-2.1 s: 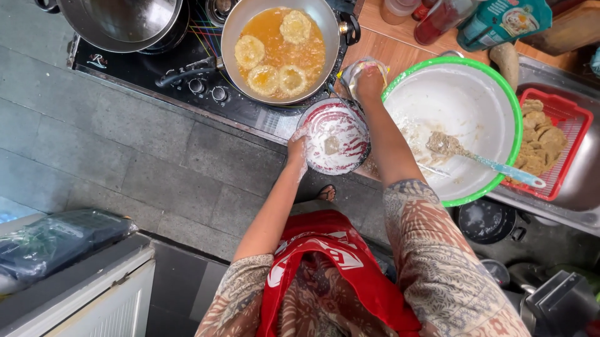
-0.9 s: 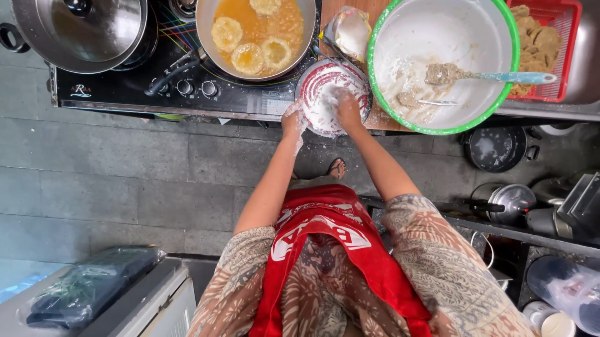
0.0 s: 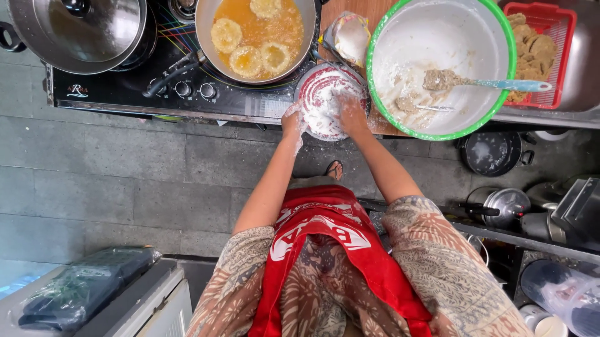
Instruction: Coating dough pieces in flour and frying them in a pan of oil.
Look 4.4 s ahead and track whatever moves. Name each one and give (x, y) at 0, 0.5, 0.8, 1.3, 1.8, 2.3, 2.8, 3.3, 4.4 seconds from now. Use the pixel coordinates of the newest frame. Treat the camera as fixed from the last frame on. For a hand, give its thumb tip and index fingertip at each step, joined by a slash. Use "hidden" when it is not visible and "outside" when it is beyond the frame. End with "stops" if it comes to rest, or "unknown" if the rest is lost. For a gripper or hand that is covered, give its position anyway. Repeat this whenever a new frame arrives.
flour-coated dough piece: (337, 105) (342, 111) (339, 102) (406, 81) (391, 84) (388, 78) (390, 79) (402, 78) (380, 78)
left hand: (299, 113)/(297, 108) (301, 109)/(298, 104) (305, 108)/(300, 104) (348, 87)/(346, 80) (385, 61)/(398, 62) (383, 59)/(398, 55) (378, 63)/(387, 59) (380, 62)/(383, 55) (371, 42)/(397, 40)
right hand: (330, 114)/(336, 95) (352, 90)/(341, 93) (352, 83)/(344, 93) (425, 66)/(411, 71) (414, 73)/(414, 58) (390, 88)/(398, 69) (393, 94)/(392, 83) (400, 78)/(409, 68) (393, 91)/(394, 67)

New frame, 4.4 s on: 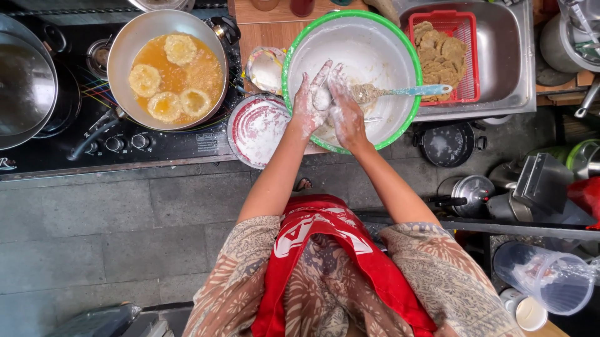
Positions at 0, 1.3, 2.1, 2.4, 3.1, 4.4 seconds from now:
flour-coated dough piece: (322, 98) (338, 98) (319, 105) (318, 101) (317, 108) (330, 95)
left hand: (306, 67)/(330, 61) (310, 69)/(312, 76) (318, 70)/(334, 67) (311, 64)/(325, 63) (314, 69)/(331, 66) (283, 82)/(311, 72)
right hand: (332, 110)/(329, 87) (361, 81)/(342, 82) (309, 124)/(314, 90) (303, 128)/(307, 93) (308, 128)/(316, 94) (369, 72)/(330, 78)

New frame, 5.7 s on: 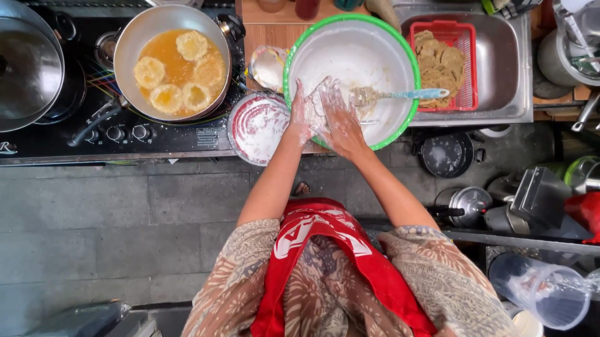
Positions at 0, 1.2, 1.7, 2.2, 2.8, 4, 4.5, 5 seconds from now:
flour-coated dough piece: (317, 109) (316, 106) (315, 102) (318, 101) (343, 105) (253, 84) (244, 104) (257, 105)
left hand: (296, 75)/(333, 80) (312, 76)/(328, 76) (312, 91)/(324, 86) (307, 79)/(323, 67) (330, 72)/(321, 65) (220, 97)/(240, 86) (231, 80)/(255, 76) (257, 79)/(275, 78)
right hand: (313, 129)/(322, 95) (308, 122)/(319, 88) (299, 128)/(306, 94) (333, 110)/(336, 84) (365, 103)/(339, 98) (254, 61)/(252, 62) (255, 126)/(240, 94) (265, 136)/(254, 104)

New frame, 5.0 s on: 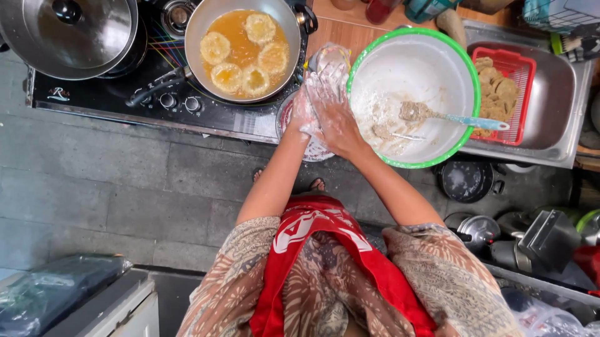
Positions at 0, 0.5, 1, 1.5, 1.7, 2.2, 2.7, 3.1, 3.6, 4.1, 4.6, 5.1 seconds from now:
flour-coated dough piece: (316, 98) (342, 99) (322, 78) (271, 70) (275, 79) stops
spatula with light blue handle: (455, 118) (455, 118) (455, 118) (455, 118) (455, 118) (455, 118) (455, 118) (455, 115) (424, 112) (378, 130) (375, 132) (361, 131)
metal spoon: (399, 135) (399, 135) (399, 135) (399, 135) (399, 135) (399, 135) (399, 135) (399, 135) (399, 135) (396, 133) (383, 134) (394, 117)
left hand: (313, 70)/(331, 73) (332, 69)/(320, 67) (259, 58)/(263, 48) (188, 67)/(199, 56) (188, 66)/(197, 57) (222, 59)/(229, 48) (341, 89)/(343, 79) (343, 98)/(336, 84) (395, 125)/(382, 124) (369, 128)/(349, 126) (365, 130)/(353, 131) (351, 127)/(349, 128)
right hand: (316, 130)/(314, 97) (348, 97)/(333, 90) (327, 74)/(322, 74) (273, 74)/(276, 57) (285, 82)/(277, 76) (304, 61)/(292, 61) (411, 126)/(409, 122) (424, 117)/(427, 103) (421, 127)/(425, 117) (402, 133)/(401, 127) (392, 130)/(394, 128) (403, 145)/(404, 136)

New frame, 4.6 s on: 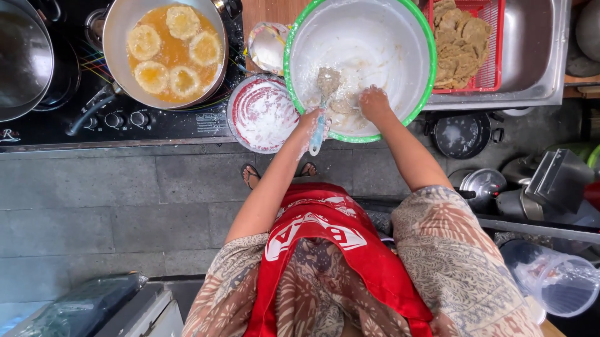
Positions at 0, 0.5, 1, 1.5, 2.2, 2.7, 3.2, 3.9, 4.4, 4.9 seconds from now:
spatula with light blue handle: (322, 110) (316, 110) (321, 115) (321, 115) (321, 116) (322, 129) (319, 126) (315, 131) (321, 115) (323, 110)
metal spoon: (351, 107) (337, 90) (340, 86) (338, 85) (345, 83) (344, 87) (351, 84) (337, 98) (334, 104) (328, 108)
left hand: (324, 108)/(315, 111) (315, 106)/(315, 108) (317, 109)/(315, 109) (328, 114)/(314, 104) (321, 109)/(314, 105) (330, 124)/(318, 110) (324, 123)/(312, 112) (329, 122)/(316, 111) (328, 110)/(316, 101) (328, 105)/(317, 97)
right hand: (360, 101)/(362, 98) (358, 118)/(356, 108) (355, 108)/(354, 101) (354, 105)/(352, 101) (362, 109)/(360, 102) (360, 96)/(361, 97) (369, 94)/(368, 82) (354, 111)/(351, 97) (357, 125)/(354, 123) (349, 127)/(346, 128)

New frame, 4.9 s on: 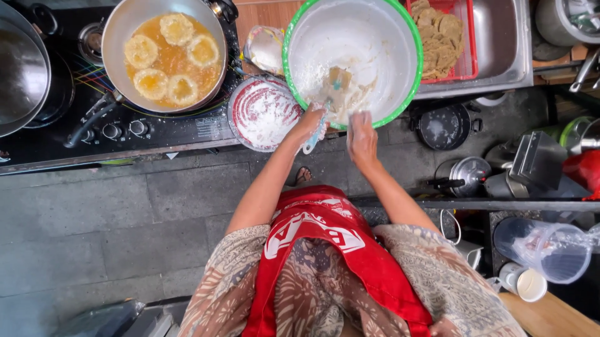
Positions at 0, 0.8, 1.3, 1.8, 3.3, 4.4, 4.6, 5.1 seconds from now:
metal spoon: (336, 104) (333, 106) (337, 96) (357, 72) (342, 95) (346, 91) (353, 89) (364, 95)
left hand: (325, 108)/(312, 102) (320, 103)/(322, 110) (322, 107)/(317, 104) (331, 116)/(316, 104) (331, 122)/(315, 108) (323, 122)/(313, 106) (321, 127)/(311, 111) (325, 135)/(313, 121)
right hand: (353, 123)/(351, 124) (348, 125)/(346, 126) (358, 121)/(356, 121) (369, 90)/(372, 87) (360, 121)/(359, 119) (357, 117)/(357, 116) (363, 115)/(365, 109) (373, 114)/(377, 111)

